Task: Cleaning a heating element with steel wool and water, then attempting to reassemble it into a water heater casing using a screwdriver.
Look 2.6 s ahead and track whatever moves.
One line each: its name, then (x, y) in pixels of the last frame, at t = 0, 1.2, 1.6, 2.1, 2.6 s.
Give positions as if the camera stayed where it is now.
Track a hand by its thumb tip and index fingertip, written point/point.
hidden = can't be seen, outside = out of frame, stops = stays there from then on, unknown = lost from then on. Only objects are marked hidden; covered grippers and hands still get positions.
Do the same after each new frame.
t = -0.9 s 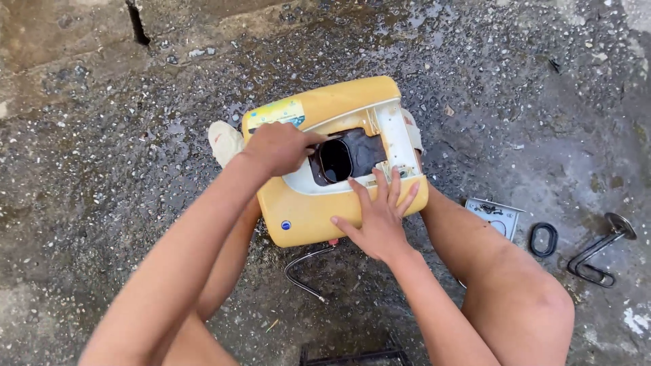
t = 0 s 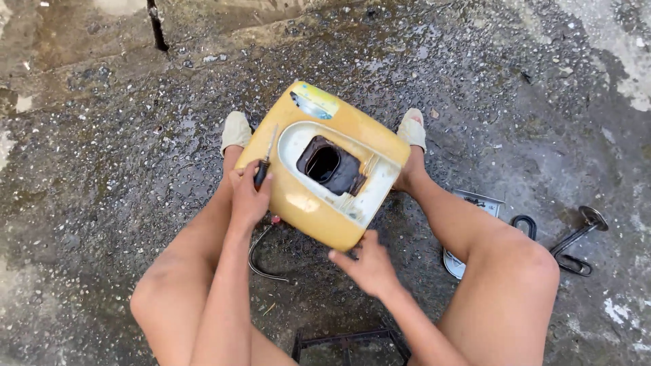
yellow water heater casing: (323, 166) (320, 156) (322, 150) stops
black-handled screwdriver: (265, 163) (356, 172) stops
left hand: (271, 173)/(261, 161) (295, 150)/(268, 126) (294, 134)/(282, 104) (295, 136)/(283, 105) (295, 139)/(282, 104)
right hand: (337, 249)/(364, 233) (366, 179)/(359, 167) (364, 184)/(359, 167) (362, 185)/(355, 160) (362, 193)/(360, 160)

